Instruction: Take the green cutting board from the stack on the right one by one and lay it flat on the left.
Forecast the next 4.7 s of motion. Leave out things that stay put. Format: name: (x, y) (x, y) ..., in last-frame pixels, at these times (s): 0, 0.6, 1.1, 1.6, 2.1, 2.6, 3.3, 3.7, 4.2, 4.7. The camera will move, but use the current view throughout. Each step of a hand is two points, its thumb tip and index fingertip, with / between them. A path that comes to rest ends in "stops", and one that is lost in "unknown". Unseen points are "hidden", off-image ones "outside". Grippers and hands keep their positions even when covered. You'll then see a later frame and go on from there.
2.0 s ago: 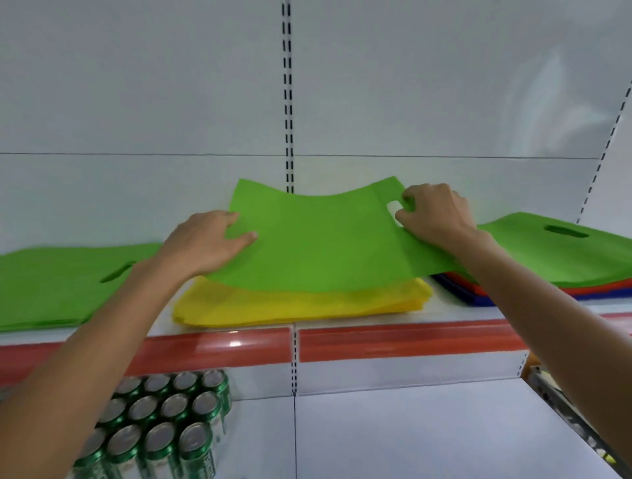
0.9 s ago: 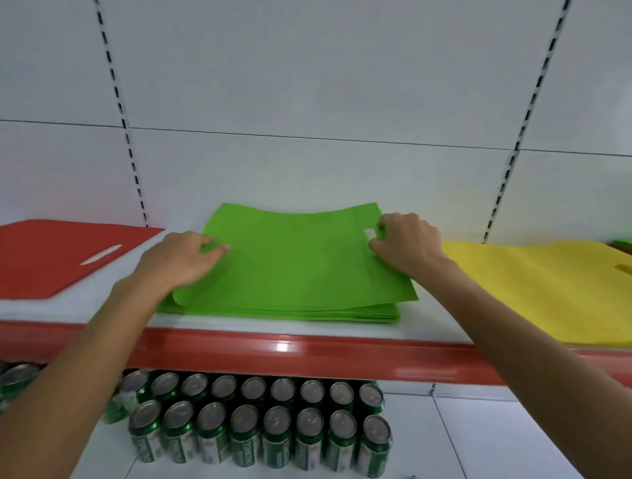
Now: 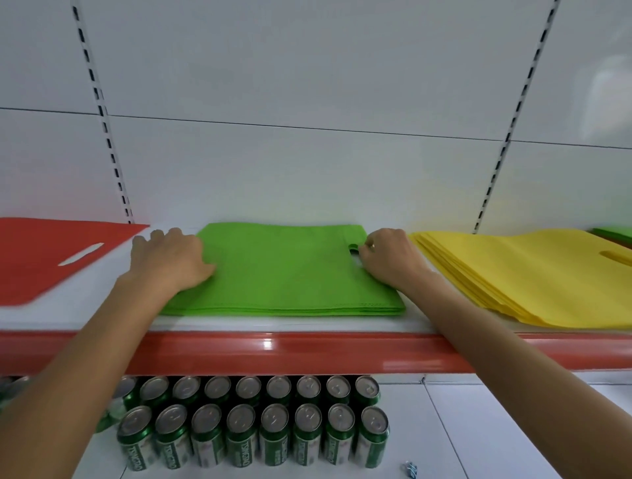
green flat bag-like board with handle slot: (282, 267) (260, 282) stops
green flat bag-like board with handle slot: (614, 233) (614, 233) (614, 233) (614, 233) (578, 258) (574, 252) (587, 256) (586, 251) (602, 256) (592, 229)
left hand: (216, 260)/(198, 247) (485, 233)/(458, 213) outside outside outside outside outside outside outside outside
right hand: (364, 244)/(370, 248) (610, 226)/(600, 203) outside outside outside outside outside outside outside outside

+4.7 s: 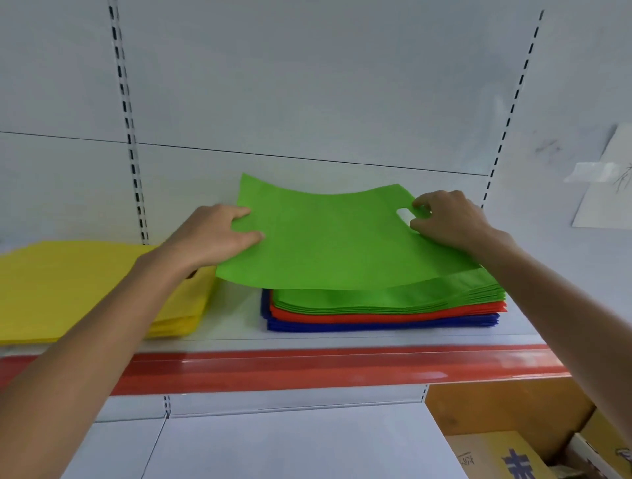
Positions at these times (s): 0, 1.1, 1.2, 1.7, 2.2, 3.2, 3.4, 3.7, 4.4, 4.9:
green flat bag-like board with handle slot: (334, 239) (49, 245) (27, 241) outside outside outside stops
left hand: (265, 229)/(251, 199) outside outside outside outside outside outside outside (245, 244)/(232, 242) (291, 258)/(269, 256)
right hand: (411, 217)/(412, 199) (25, 215)/(64, 200) outside/(27, 194) outside outside outside (36, 238)/(73, 217) (189, 254)/(214, 231) (356, 240)/(361, 224) (419, 240)/(429, 230)

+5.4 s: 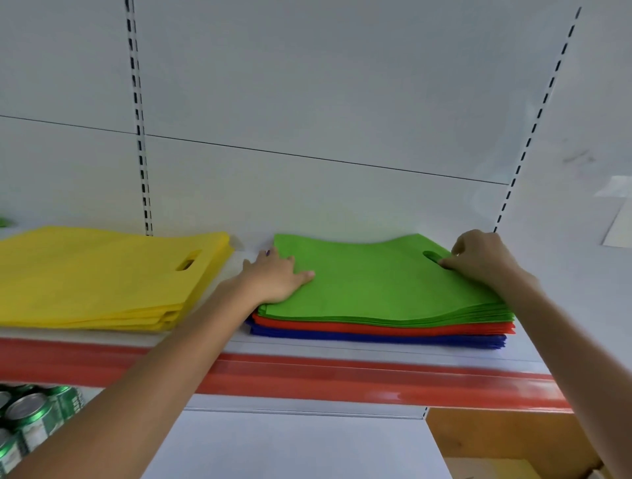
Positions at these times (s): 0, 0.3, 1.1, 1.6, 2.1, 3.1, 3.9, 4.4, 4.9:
green flat bag-like board with handle slot: (367, 279) (364, 278) (365, 274) (362, 274) (358, 268) (157, 248) (65, 257) (85, 279) (99, 276)
left hand: (311, 270)/(290, 256) (308, 269)/(289, 253) (304, 272)/(302, 244) (305, 269)/(299, 243) (286, 250)/(274, 227) outside outside outside outside
right hand: (439, 259)/(455, 258) (437, 252)/(450, 250) (440, 260)/(457, 247) (446, 257)/(452, 244) (435, 238)/(439, 218) (105, 209)/(135, 198) outside outside outside

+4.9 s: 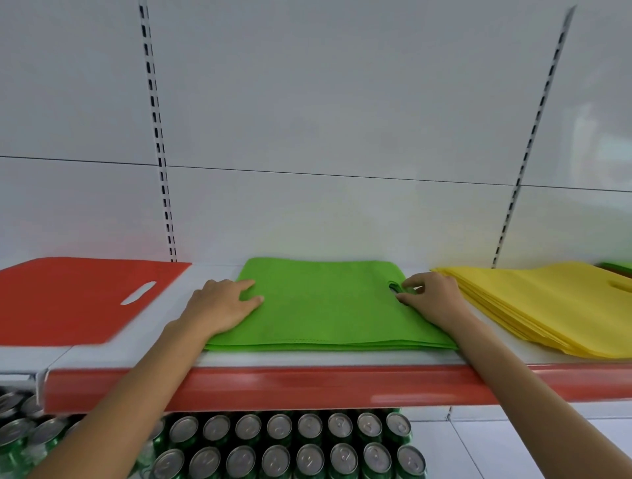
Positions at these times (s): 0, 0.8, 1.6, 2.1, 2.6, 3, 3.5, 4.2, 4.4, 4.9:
green flat bag-like board with handle slot: (324, 302) (240, 267) (240, 267) (240, 267) (240, 267) (240, 267) (240, 267) (240, 267) (240, 267) hidden
green flat bag-like board with handle slot: (618, 267) (618, 267) (618, 267) (618, 267) outside outside outside (567, 276) (510, 269) (365, 278)
left hand: (263, 295)/(254, 276) (466, 269)/(438, 253) outside outside outside outside outside (502, 254)/(472, 226) (441, 252)/(416, 226) (295, 258)/(280, 235)
right hand: (396, 291)/(403, 282) (594, 259)/(586, 246) outside outside outside outside outside (624, 255)/(612, 233) (575, 250)/(564, 227) (442, 258)/(438, 235)

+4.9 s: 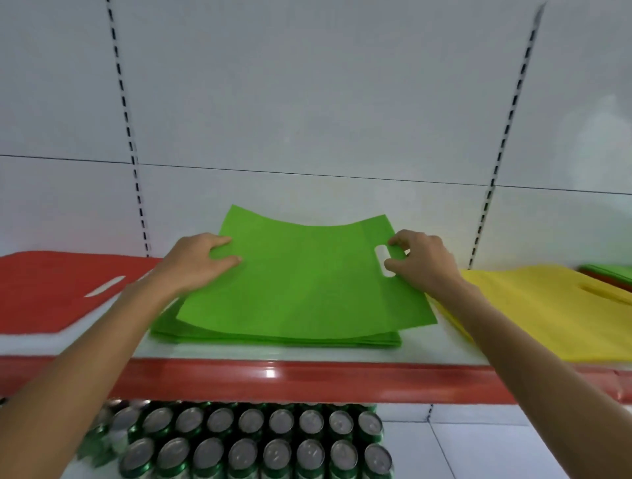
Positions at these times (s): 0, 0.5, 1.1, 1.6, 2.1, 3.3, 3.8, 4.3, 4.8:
green flat bag-like board with handle slot: (306, 278) (271, 300) (265, 300) stops
green flat bag-like board with handle slot: (610, 272) (610, 272) (610, 272) (610, 272) (610, 272) outside outside outside (492, 278)
left hand: (240, 258)/(231, 236) (212, 294)/(207, 273) (236, 273)/(226, 259) (455, 298)/(433, 274) outside/(598, 259) outside outside outside (465, 276)/(442, 249)
right hand: (389, 260)/(389, 238) (349, 289)/(357, 274) (351, 270)/(359, 266) (562, 282)/(558, 261) outside outside outside outside (617, 253)/(609, 235)

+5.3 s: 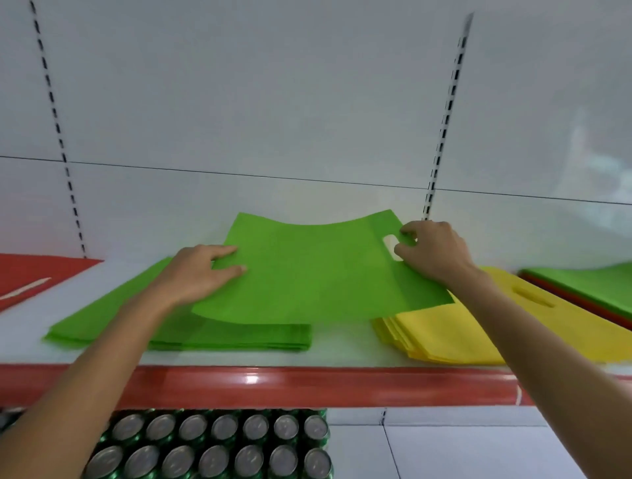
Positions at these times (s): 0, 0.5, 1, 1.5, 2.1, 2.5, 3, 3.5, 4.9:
green flat bag-like board with handle slot: (314, 270) (215, 285) (210, 299) (203, 296) (203, 296) (203, 296) (203, 296) hidden hidden
green flat bag-like board with handle slot: (595, 284) (595, 284) (595, 284) (595, 284) (595, 284) (595, 284) (595, 284) (595, 284) (539, 291)
left hand: (247, 264)/(239, 241) (138, 279)/(143, 259) (132, 294)/(138, 271) (124, 285)/(133, 265) (311, 295)/(309, 267) (477, 299)/(463, 271) outside/(615, 277) outside/(578, 289) outside/(598, 294)
right hand: (399, 242)/(401, 230) (289, 262)/(299, 249) (284, 288)/(296, 276) (291, 281)/(291, 284) (494, 289)/(494, 272) outside/(625, 278) outside outside outside

